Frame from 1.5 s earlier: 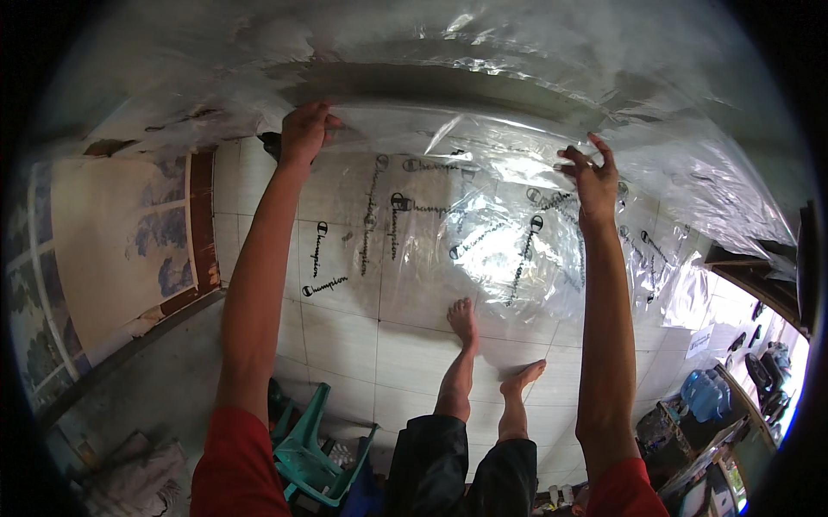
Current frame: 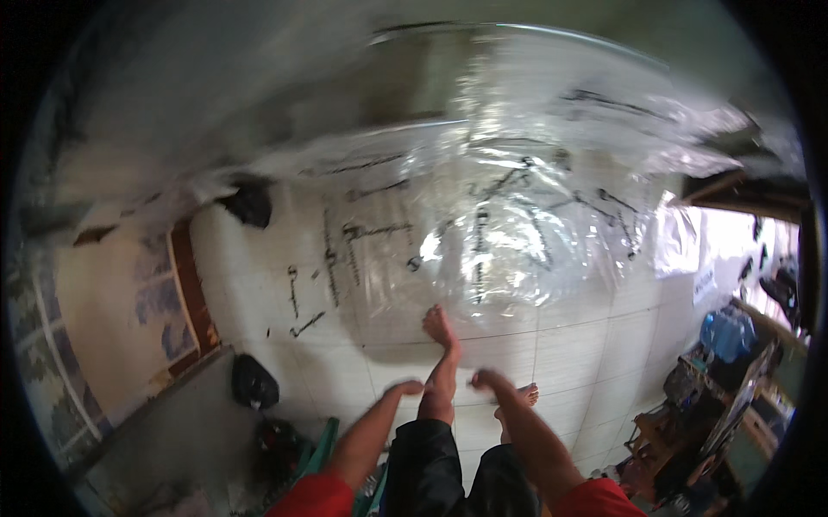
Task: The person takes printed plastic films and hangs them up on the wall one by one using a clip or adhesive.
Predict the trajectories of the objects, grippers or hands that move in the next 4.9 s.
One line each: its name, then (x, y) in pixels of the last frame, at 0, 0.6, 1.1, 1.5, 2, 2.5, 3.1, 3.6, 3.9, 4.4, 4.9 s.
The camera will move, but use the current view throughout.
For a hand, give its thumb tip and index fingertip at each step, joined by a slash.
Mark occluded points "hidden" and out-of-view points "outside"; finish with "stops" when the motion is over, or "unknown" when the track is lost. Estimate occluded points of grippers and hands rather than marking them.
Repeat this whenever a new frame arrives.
clear plastic film with Champion logo: hidden hidden (760, 417) (760, 417) (760, 417) (732, 388) (762, 413) (775, 406) hidden (785, 317) (773, 243)
left hand: (424, 371)/(416, 372) (593, 455)/(588, 448) unknown

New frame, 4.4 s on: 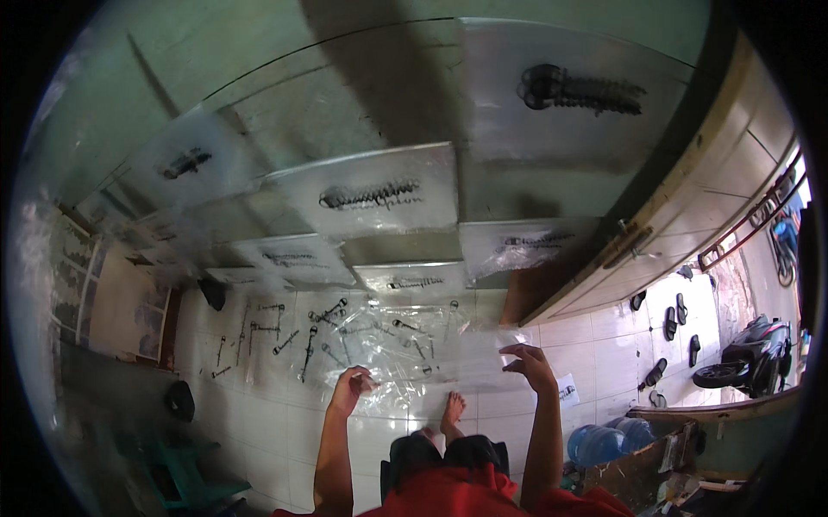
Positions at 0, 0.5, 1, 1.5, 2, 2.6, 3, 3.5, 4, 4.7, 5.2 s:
clear plastic film with Champion logo: (446, 362) (412, 303) (411, 285) (407, 279) (400, 275) (398, 279) (412, 282) (411, 283) (423, 280) stops
left hand: (359, 365)/(371, 366) (344, 282)/(350, 277) (351, 286)/(360, 284) (357, 270)/(359, 271) (343, 277)/(345, 283) (334, 276)/(339, 280) (357, 270)/(355, 268) (366, 273)/(365, 270) (383, 285)/(374, 279) (455, 404)/(440, 401) (574, 495)/(575, 487)
right hand: (517, 350)/(508, 352) (473, 264)/(471, 257) (473, 276)/(468, 279) (466, 268)/(464, 265) (455, 260)/(454, 260) (456, 268)/(458, 263) (468, 270)/(477, 261) (450, 269)/(460, 263) (434, 290)/(444, 280) (506, 481)/(500, 484) outside

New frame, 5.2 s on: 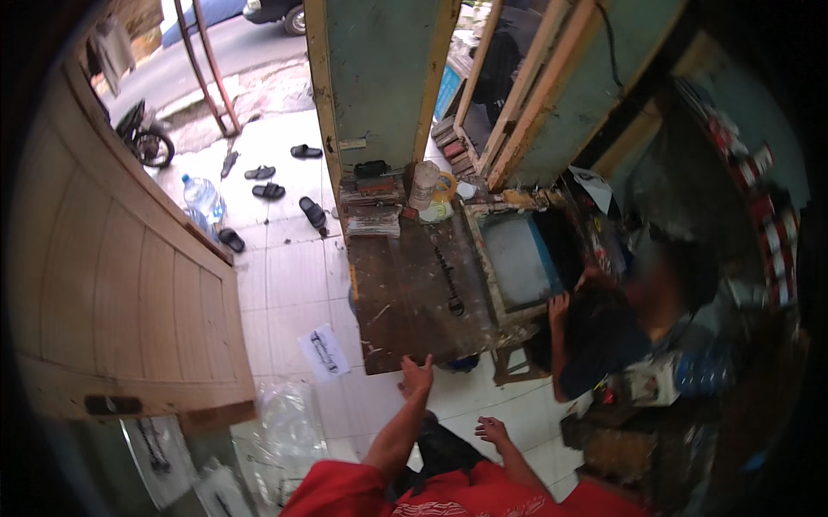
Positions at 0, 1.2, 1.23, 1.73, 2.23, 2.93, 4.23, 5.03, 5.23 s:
clear plastic film with Champion logo: (448, 280) outside outside (229, 507) (161, 508) (121, 486) (144, 467) (123, 471) (123, 471)
left hand: (421, 361)/(411, 358) outside outside outside outside outside/(144, 516) (159, 487)/(161, 490) (167, 474)/(165, 475) (247, 480)/(247, 482)
right hand: (477, 420)/(476, 425) (266, 499)/(255, 495) (260, 502)/(248, 498) (173, 452)/(164, 435) (137, 431)/(145, 433) (85, 394)/(91, 398) (107, 373)/(107, 362) (250, 449)/(248, 439) (368, 431)/(371, 426)

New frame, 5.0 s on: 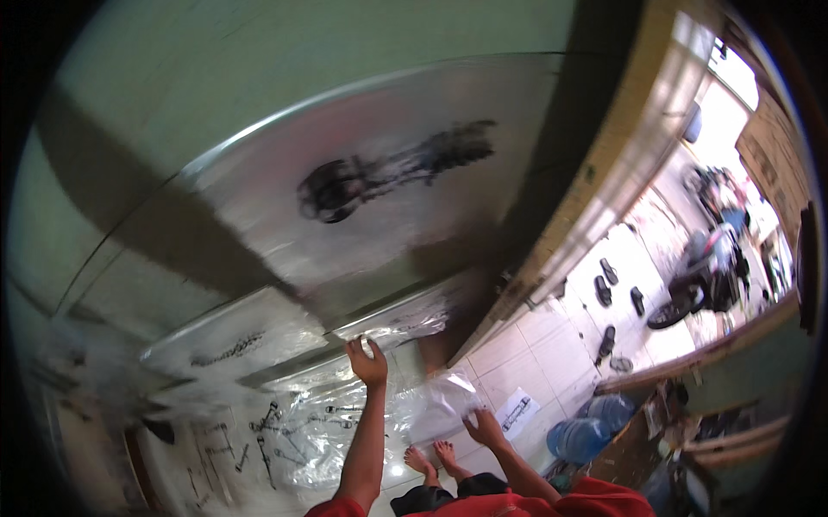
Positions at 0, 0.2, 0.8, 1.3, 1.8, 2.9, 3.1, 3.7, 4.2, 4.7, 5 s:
clear plastic film with Champion logo: hidden hidden hidden (636, 494) (636, 494) (610, 482) (597, 485) (611, 476) outside outside outside
left hand: (374, 343)/(366, 338) (404, 420)/(396, 417) (386, 306)/(376, 297) (410, 369)/(392, 357) (520, 504)/(513, 503) (573, 508)/(565, 511) (584, 496)/(577, 500) outside/(543, 513) outside outside outside
right hand: (469, 425)/(475, 417) (528, 494)/(525, 492) (512, 510)/(508, 511) (526, 505)/(526, 508) (574, 493)/(570, 495) (640, 434)/(645, 431) (634, 434)/(636, 431) (670, 432)/(670, 426) outside outside outside

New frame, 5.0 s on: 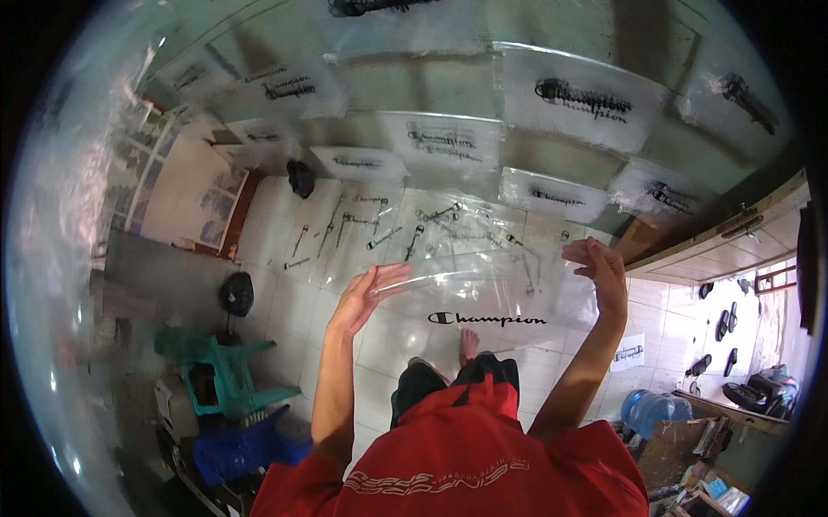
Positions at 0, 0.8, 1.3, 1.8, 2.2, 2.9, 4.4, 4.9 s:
clear plastic film with Champion logo: (488, 317) (408, 136) (421, 162) (403, 121) (406, 106) (407, 115) (431, 145) (430, 143)
left hand: (370, 265)/(397, 266) (342, 101)/(359, 101) (362, 128)/(373, 140) (353, 96)/(362, 92) (347, 96)/(356, 86) (352, 103)/(359, 99) (380, 112)/(376, 107) (382, 119)/(382, 117)
right hand: (590, 238)/(573, 246) (488, 97)/(478, 99) (486, 133)/(481, 142) (479, 91)/(484, 83) (483, 87)/(480, 86) (486, 96)/(484, 97) (497, 116)/(501, 113) (489, 115)/(494, 116)

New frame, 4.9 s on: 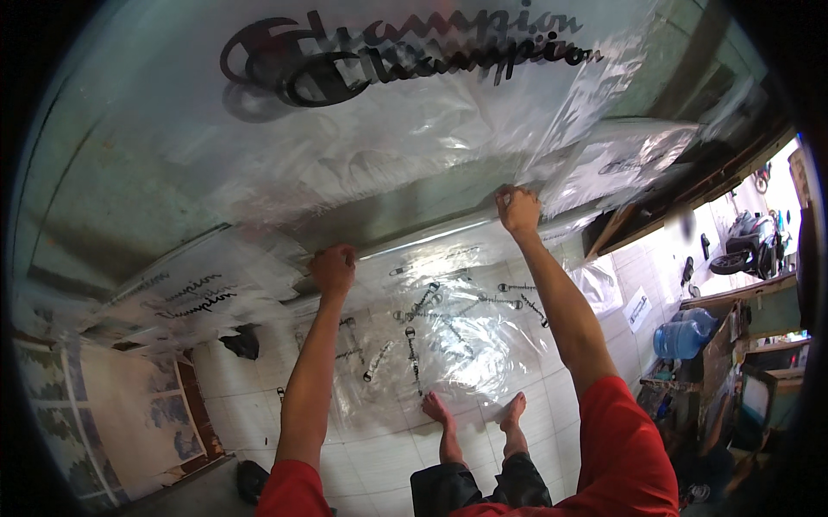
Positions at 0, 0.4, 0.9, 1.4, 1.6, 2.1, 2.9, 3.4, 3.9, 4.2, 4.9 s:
clear plastic film with Champion logo: hidden hidden hidden (725, 377) (725, 377) (725, 377) (710, 383) (679, 447) (604, 511) outside outside
left hand: (355, 255)/(352, 251) (371, 281)/(361, 269) (447, 462)/(431, 453) (599, 360)/(593, 361) (660, 381)/(656, 384) (690, 387)/(686, 389) (722, 389)/(720, 390) (646, 508)/(641, 504) outside outside outside
right hand: (503, 197)/(507, 194) (519, 266)/(529, 250) (576, 470)/(570, 479) (639, 436)/(631, 437) (630, 462)/(626, 460) (640, 466)/(631, 465) (726, 361)/(725, 356) (717, 365)/(715, 361) (662, 452)/(658, 437) (541, 501)/(534, 495) outside

